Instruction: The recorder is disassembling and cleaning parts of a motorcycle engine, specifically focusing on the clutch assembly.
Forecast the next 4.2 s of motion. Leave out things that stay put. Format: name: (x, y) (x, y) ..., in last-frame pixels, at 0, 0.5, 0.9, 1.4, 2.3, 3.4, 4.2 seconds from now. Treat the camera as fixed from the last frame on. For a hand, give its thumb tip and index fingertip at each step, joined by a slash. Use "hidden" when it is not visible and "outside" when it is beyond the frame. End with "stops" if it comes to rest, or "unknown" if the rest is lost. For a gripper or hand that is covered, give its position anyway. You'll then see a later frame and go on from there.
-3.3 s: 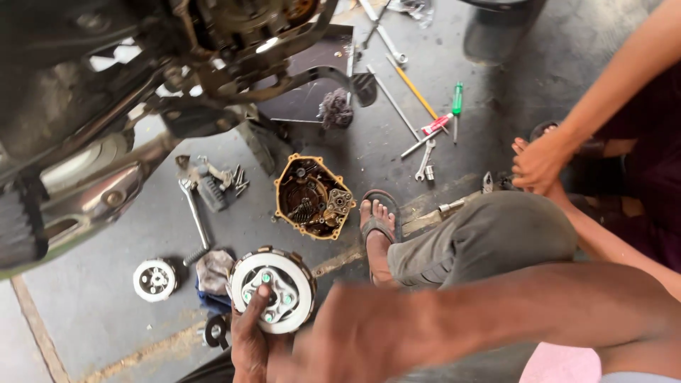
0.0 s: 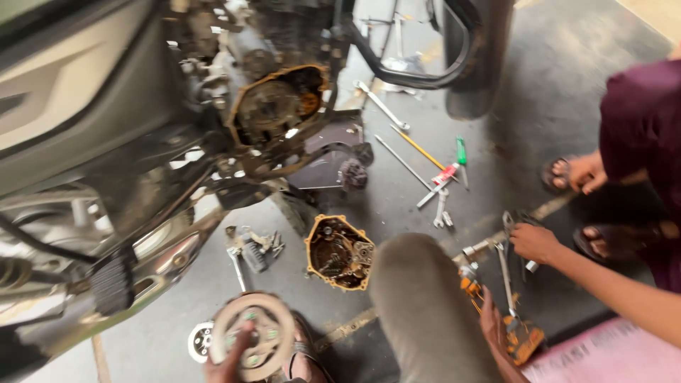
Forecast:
round metal clutch assembly: hidden (281, 374) outside (235, 317) (214, 323) (234, 322) (232, 318)
right hand: (498, 272)/(507, 260) (517, 198)/(511, 205) (506, 229)/(495, 203) (265, 294)/(248, 276) (253, 296)/(243, 282) (270, 264)/(230, 266) (259, 253)/(248, 246)

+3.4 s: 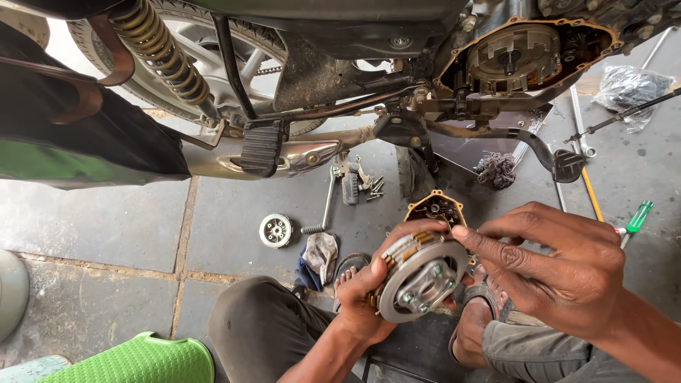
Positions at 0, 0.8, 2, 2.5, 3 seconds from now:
round metal clutch assembly: (420, 277) (429, 274) (376, 249) hidden hidden
left hand: (376, 255)/(436, 222) (438, 320)/(446, 232) (385, 319)/(382, 262) unknown
right hand: (484, 250)/(463, 230) (483, 234)/(480, 221) outside/(674, 186) outside outside

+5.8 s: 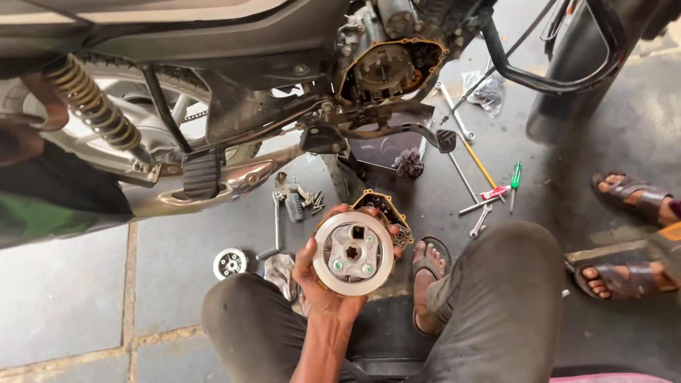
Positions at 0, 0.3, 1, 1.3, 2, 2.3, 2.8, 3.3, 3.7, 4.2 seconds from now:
round metal clutch assembly: (352, 253) (349, 262) (309, 266) (292, 268) (299, 263) (308, 243) (313, 238) (314, 239) (305, 241) (290, 237)
orange and grey cordless impact wrench: hidden (567, 259) (477, 233) (472, 251) (470, 240) (454, 224) (436, 214) (444, 218) (447, 219) (433, 228)
long chrome socket: (358, 232) (364, 240) (337, 245) (323, 257) (345, 250) (347, 231) (347, 230) (348, 233) (345, 236) (338, 252)
left hand: (308, 240)/(344, 206) (308, 248)/(347, 212) (285, 272)/(306, 219) (288, 288)/(286, 225) (308, 286)/(307, 212) (337, 262)/(319, 199) (329, 256)/(317, 195) (330, 260)/(319, 200) (323, 261)/(314, 201) (307, 249)/(293, 198)

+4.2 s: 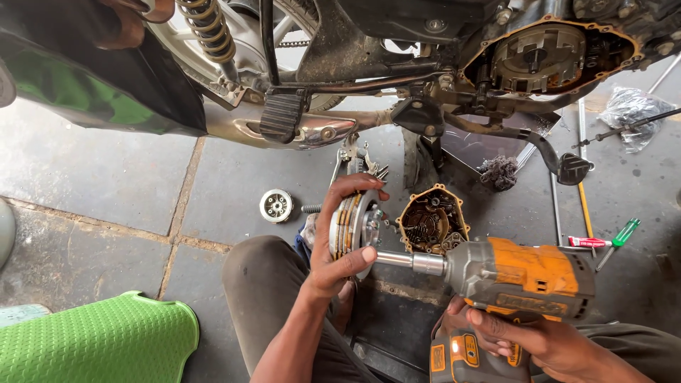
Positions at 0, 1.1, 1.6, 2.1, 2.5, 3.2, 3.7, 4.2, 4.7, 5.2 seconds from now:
round metal clutch assembly: (354, 232) (364, 237) (336, 225) (352, 249) (360, 257) (350, 249) (368, 258) (377, 240) (378, 241) (370, 238)
orange and grey cordless impact wrench: (519, 281) (515, 289) (544, 285) (508, 284) (505, 276) (533, 273) (517, 266) (530, 283) (530, 271) (529, 271)
long chrome socket: (394, 259) (398, 263) (410, 245) (390, 254) (396, 252) (405, 235) (410, 236) (412, 233) (410, 229) (408, 229)
left hand: (369, 257)/(373, 186) (379, 262)/(382, 195) (337, 246)/(344, 176) (363, 282)/(371, 211) (378, 287)/(377, 217) (356, 282)/(368, 211) (375, 296)/(391, 224) (375, 271)/(395, 205) (376, 275)/(398, 206) (368, 271)/(389, 202)
right hand: (475, 318)/(461, 309) (470, 322)/(469, 324) (487, 314)/(471, 303) (462, 318)/(451, 312) (463, 313)/(465, 327) (482, 303)/(465, 296) (485, 300)/(466, 309) (477, 303)/(476, 304) stops

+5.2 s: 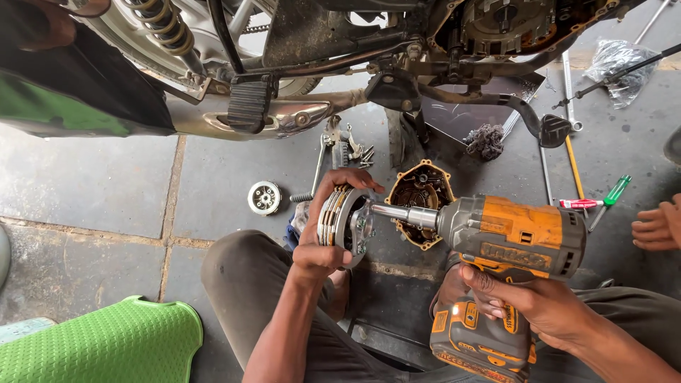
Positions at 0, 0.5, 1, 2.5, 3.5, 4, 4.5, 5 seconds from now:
round metal clutch assembly: (345, 223) (342, 221) (325, 210) (330, 222) (338, 223) stops
orange and grey cordless impact wrench: (513, 242) (519, 244) (546, 232) (502, 248) (503, 259) stops
long chrome socket: (389, 211) (393, 211) (414, 201) (382, 230) (377, 244) stops
left hand: (344, 257)/(362, 185) (333, 252)/(357, 179) (310, 227)/(332, 165) (332, 253)/(343, 182) (343, 253)/(347, 181) (346, 252)/(346, 182) (344, 252)/(346, 181) (341, 253)/(346, 180)
right hand: (467, 278)/(462, 283) (477, 281)/(464, 273) (496, 268)/(479, 273) (469, 290)/(460, 291) (467, 304)/(457, 300) (468, 302)/(461, 304) (471, 302)/(460, 303) (465, 301)/(465, 307)

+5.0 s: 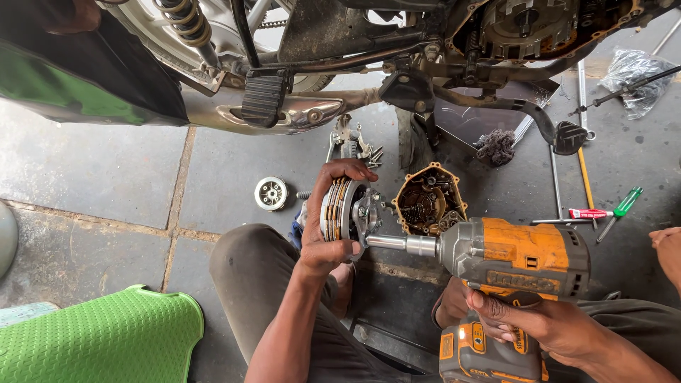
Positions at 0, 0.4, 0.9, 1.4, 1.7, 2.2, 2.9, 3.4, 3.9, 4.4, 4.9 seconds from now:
round metal clutch assembly: (349, 216) (346, 215) (359, 224) (364, 225) (363, 225) (358, 224) (341, 216) (348, 218) (346, 219) (342, 218) (336, 217)
orange and grey cordless impact wrench: (514, 261) (519, 261) (539, 255) (533, 257) (533, 252) (535, 253) (531, 255) (516, 254) (517, 256) (520, 257) (534, 250)
long chrome socket: (386, 242) (388, 241) (401, 225) (398, 229) (400, 227) (399, 226) (397, 231) (391, 241) (389, 242) (388, 242) (401, 226)
left hand: (354, 248)/(360, 175) (347, 245)/(355, 172) (364, 258)/(380, 189) (371, 259)/(382, 191) (370, 260)/(381, 192) (364, 258)/(377, 189) (340, 244)/(350, 173) (357, 246)/(358, 181) (351, 248)/(357, 177) (346, 248)/(352, 175) (327, 243)/(340, 172)
right hand: (474, 302)/(474, 307) (482, 304)/(466, 297) (491, 292)/(475, 289) (490, 294)/(482, 300) (491, 290)/(483, 301) (494, 291)/(485, 300) (489, 294)/(472, 294) (483, 296)/(472, 307) (483, 303)/(475, 307) (486, 301)/(476, 306) (493, 290)/(477, 293)

